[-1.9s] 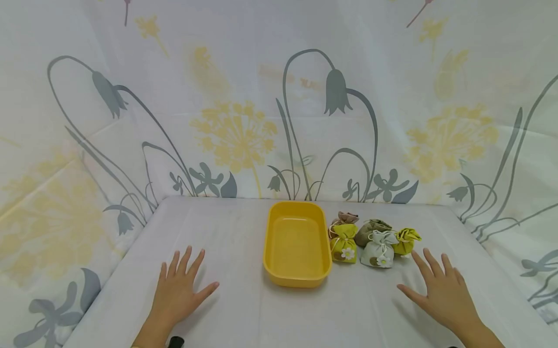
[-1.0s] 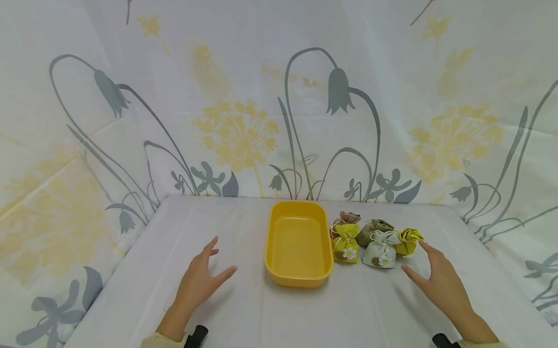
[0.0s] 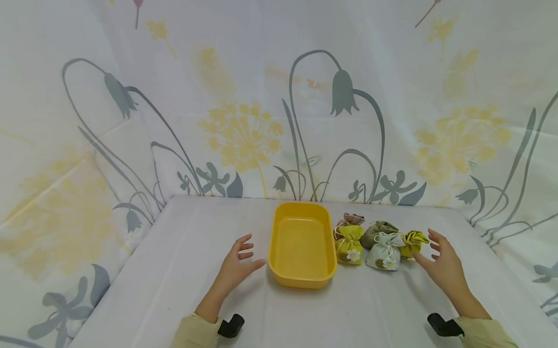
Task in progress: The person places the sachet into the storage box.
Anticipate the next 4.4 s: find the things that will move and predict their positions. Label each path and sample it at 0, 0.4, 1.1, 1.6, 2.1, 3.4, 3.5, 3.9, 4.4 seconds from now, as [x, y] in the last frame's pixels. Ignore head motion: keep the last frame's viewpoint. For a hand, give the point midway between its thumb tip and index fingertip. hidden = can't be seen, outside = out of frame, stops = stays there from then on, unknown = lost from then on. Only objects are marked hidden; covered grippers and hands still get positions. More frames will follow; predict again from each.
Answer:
yellow-green sachet: [412, 245] [412, 245] [411, 244] [413, 246] [420, 252] [417, 263] [416, 263] [407, 262] [387, 256]
left hand: [262, 245] [270, 247] [277, 249] stops
right hand: [422, 240] [417, 235] [413, 235] [421, 235] [431, 239] [431, 248] [431, 248] [426, 247] [403, 242]

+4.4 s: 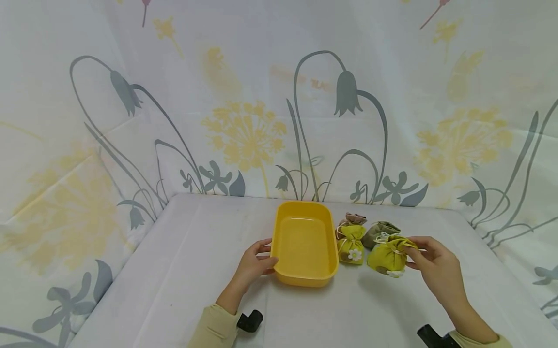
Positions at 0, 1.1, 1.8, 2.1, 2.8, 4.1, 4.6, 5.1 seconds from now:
yellow-green sachet: [389, 256] [342, 240] [323, 226] [318, 221] [304, 213] [292, 215] stops
right hand: [405, 242] [354, 226] [334, 212] [327, 207] [312, 200] [300, 203] [304, 207] [308, 216]

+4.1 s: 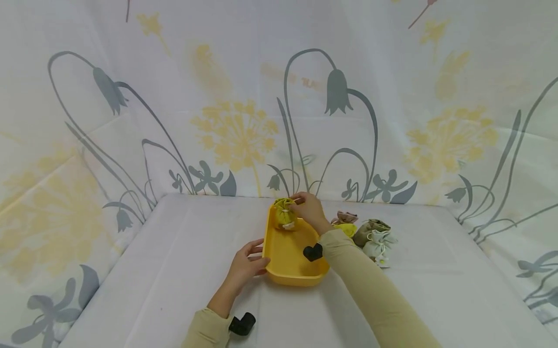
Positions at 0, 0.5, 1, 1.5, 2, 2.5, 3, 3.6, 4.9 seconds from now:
right hand: [292, 202] [296, 207] [300, 215] [310, 230] [326, 243] [348, 254] [367, 258] [384, 255] [387, 237]

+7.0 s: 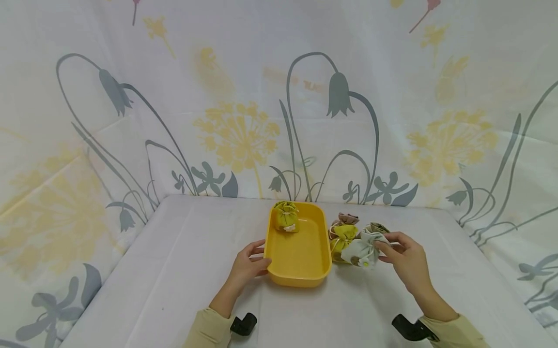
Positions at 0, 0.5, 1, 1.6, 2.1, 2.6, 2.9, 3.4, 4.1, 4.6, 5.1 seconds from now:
pale blue sachet: [362, 250] [341, 245] [325, 240] [309, 234] [299, 230] [290, 229] stops
right hand: [377, 239] [356, 233] [338, 228] [322, 222] [310, 218] [298, 216] [293, 220] [292, 220] [306, 222] [312, 235] [334, 244]

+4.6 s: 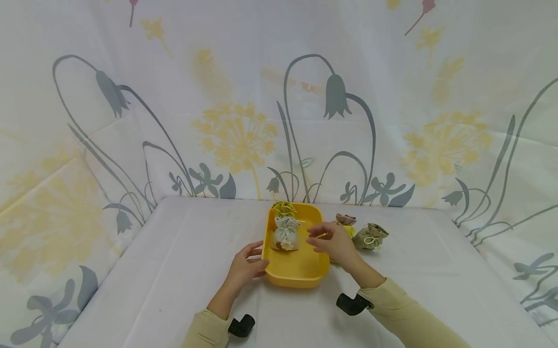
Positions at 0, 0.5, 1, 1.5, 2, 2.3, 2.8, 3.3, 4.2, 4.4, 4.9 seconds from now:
olive-gray sachet: [370, 237] [370, 237] [370, 237] [370, 237] [370, 237] [370, 237] [367, 236] [368, 238] [370, 252] [367, 253] [350, 249]
right hand: [310, 236] [332, 245] [350, 249] [371, 246] [385, 239] [385, 234] [377, 229] [380, 229] [388, 242] [386, 242] [370, 237]

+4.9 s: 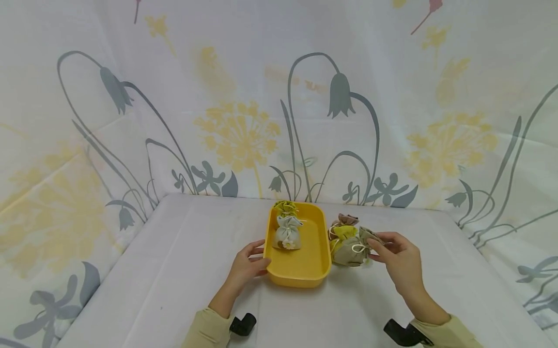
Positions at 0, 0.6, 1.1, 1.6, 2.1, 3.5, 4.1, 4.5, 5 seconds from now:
olive-gray sachet: [352, 249] [331, 246] [307, 247] [293, 246] [285, 247] [285, 256] stops
right hand: [373, 237] [346, 232] [321, 233] [301, 230] [292, 231] [315, 243] [344, 246] [353, 244] [356, 235]

